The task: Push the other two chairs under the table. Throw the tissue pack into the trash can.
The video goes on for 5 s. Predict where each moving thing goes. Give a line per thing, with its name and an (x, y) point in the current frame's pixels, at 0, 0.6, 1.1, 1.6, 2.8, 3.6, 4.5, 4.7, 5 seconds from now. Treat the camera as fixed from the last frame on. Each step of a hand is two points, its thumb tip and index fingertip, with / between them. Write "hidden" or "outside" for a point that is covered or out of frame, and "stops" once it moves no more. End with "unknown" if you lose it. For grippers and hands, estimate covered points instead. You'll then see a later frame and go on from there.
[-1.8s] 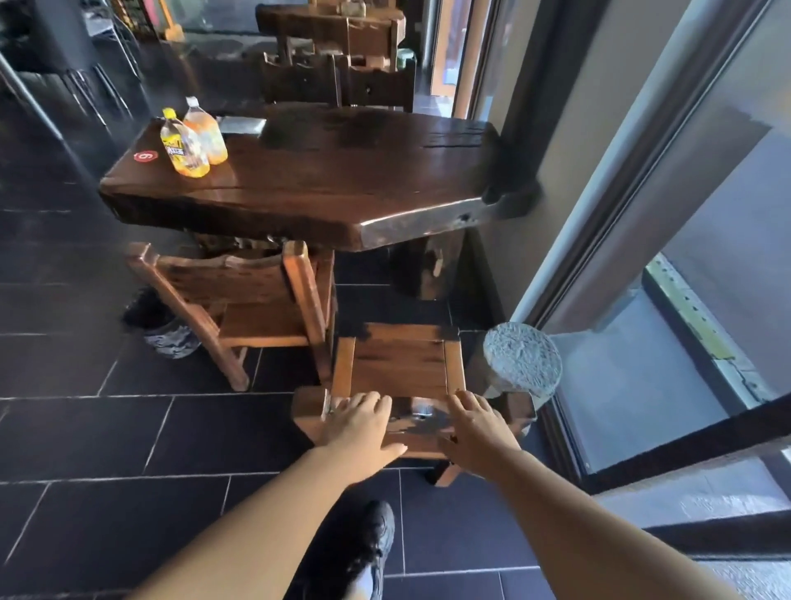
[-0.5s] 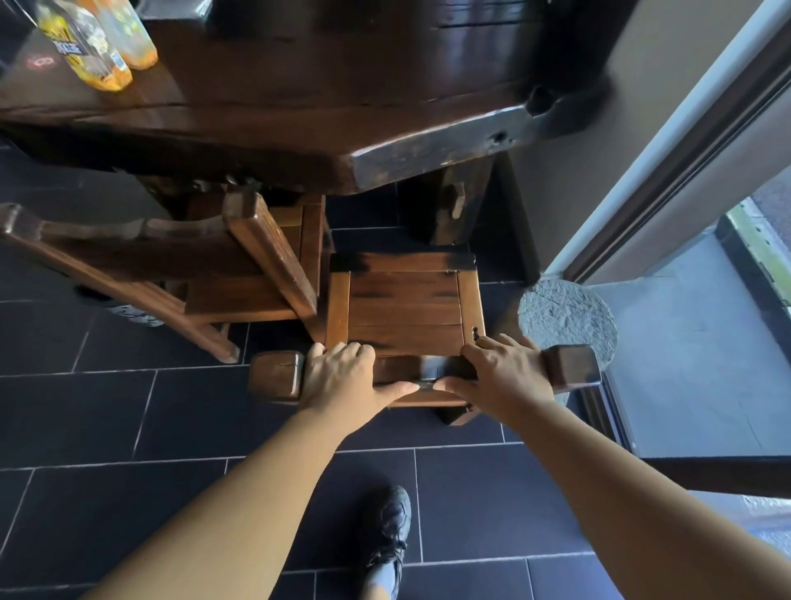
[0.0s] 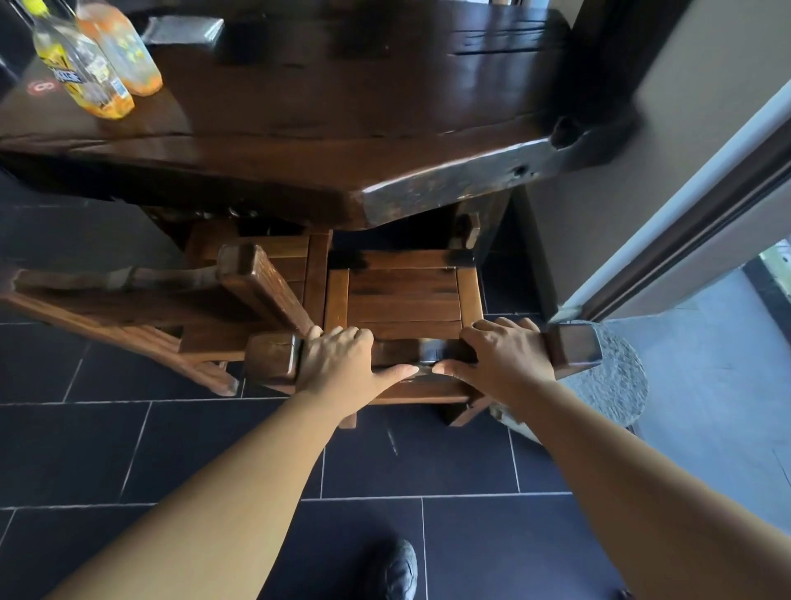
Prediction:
wooden chair with slatted seat: (405, 332) (405, 279) (404, 272) (378, 277) stops
left hand: (413, 364)/(362, 355) (410, 294)/(364, 291) (409, 284)/(363, 282) (386, 285)/(368, 248) outside outside outside outside outside
right hand: (439, 363)/(467, 350) (430, 294)/(456, 287) (429, 286)/(456, 281) (423, 285)/(441, 255) outside outside outside outside outside

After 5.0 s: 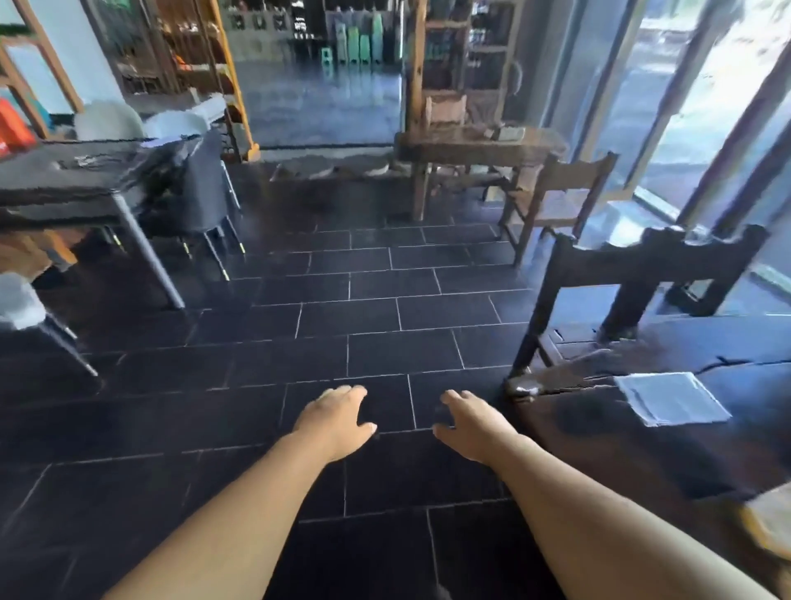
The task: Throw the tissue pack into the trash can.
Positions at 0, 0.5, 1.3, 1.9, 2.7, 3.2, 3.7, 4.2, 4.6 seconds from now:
clear plastic tissue pack: (671, 398) (671, 398) (670, 401) (658, 413) (663, 407) (695, 492) outside outside outside
left hand: (376, 419)/(365, 386) (545, 335)/(542, 315) (655, 367)/(653, 363) (650, 379)/(649, 375) (657, 353)/(671, 356) (702, 419)/(706, 427) outside outside outside
right hand: (434, 431)/(446, 406) (583, 367)/(596, 367) (685, 396)/(698, 424) (673, 411)/(683, 419) (679, 405)/(669, 416) (715, 491)/(704, 489) outside outside outside

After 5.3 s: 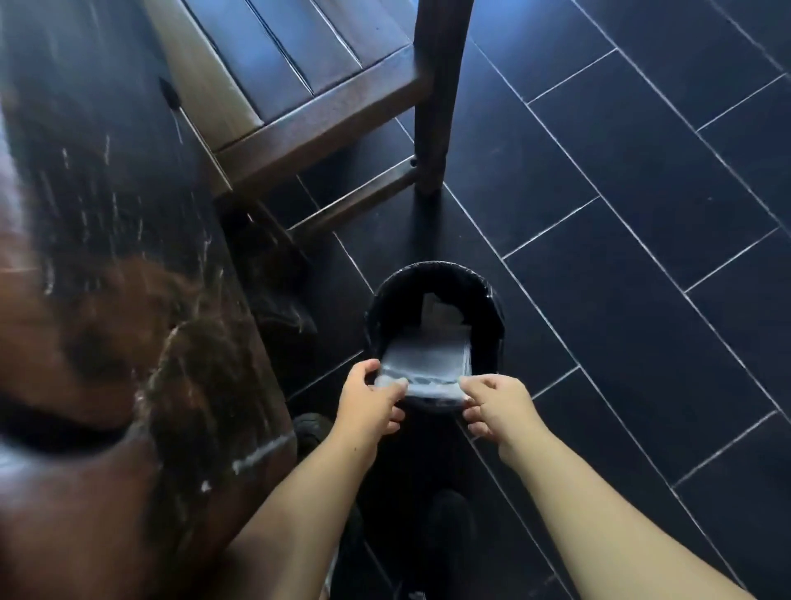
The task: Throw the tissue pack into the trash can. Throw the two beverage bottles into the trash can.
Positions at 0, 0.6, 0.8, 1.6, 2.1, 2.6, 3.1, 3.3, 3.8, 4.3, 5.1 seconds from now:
left hand: (403, 384)/(383, 364) (439, 418)/(414, 389) (500, 478)/(439, 394) unknown
right hand: (461, 386)/(462, 396) (509, 402)/(518, 379) (658, 520)/(655, 435) unknown

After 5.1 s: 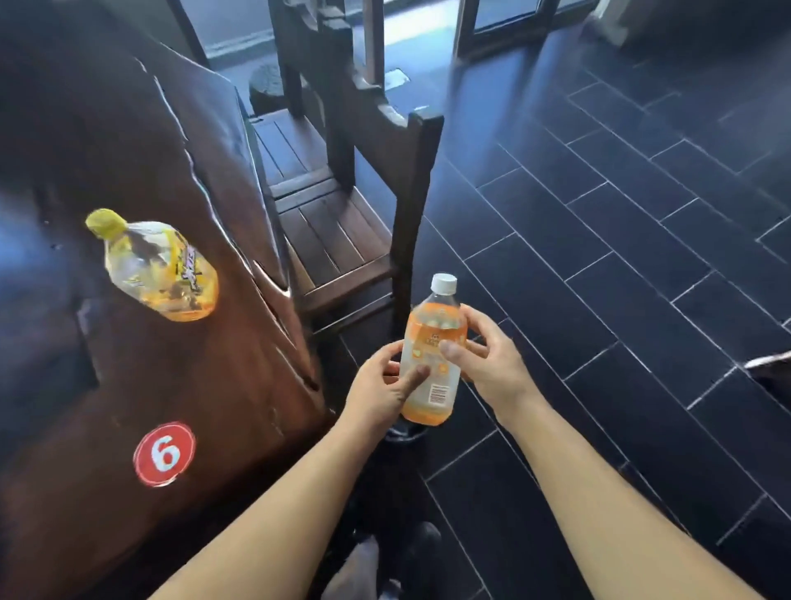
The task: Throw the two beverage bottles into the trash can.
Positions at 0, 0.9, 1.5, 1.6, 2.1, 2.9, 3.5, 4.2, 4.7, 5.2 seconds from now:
orange-label bottle with white cap: (434, 355) (414, 394) (404, 396) stops
yellow-label bottle with yellow cap: (159, 268) (159, 268) (159, 268) (159, 268) (159, 268) (159, 268) (159, 268) (158, 259) (193, 246) (363, 282)
left hand: (435, 364)/(418, 347) (412, 402)/(404, 385) (421, 390)/(413, 370) (421, 381)/(413, 359) (434, 347)/(416, 304) (340, 375)/(321, 310) (133, 306)/(120, 263) (155, 274)/(129, 237) (186, 245)/(174, 227) (376, 288)/(358, 264)
right hand: (438, 345)/(452, 309) (424, 399)/(422, 378) (434, 395)/(435, 376) (438, 383)/(441, 363) (458, 337)/(467, 302) (422, 361)/(429, 314) (177, 280)/(207, 236) (143, 251)/(190, 216) (178, 229)/(207, 215) (363, 267)/(370, 246)

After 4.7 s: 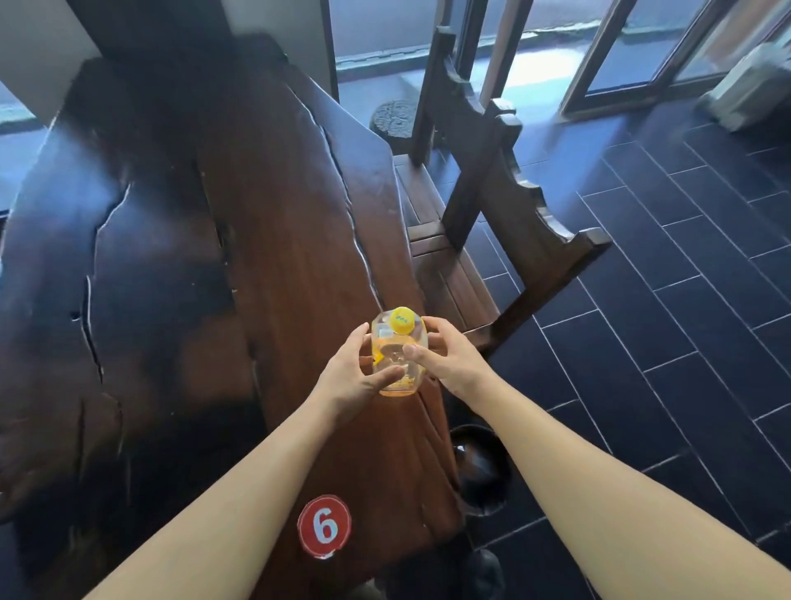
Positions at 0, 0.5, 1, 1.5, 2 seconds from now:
yellow-label bottle with yellow cap: (398, 353) (533, 417) (538, 460) (490, 474) (476, 480)
left hand: (411, 366)/(378, 326) (586, 452)/(558, 413) (570, 479)/(544, 449) (507, 484)/(491, 463) (489, 483)/(472, 471)
right hand: (401, 345)/(411, 323) (572, 426)/(567, 393) (564, 461)/(562, 439) (500, 470)/(503, 457) (483, 474)/(488, 461)

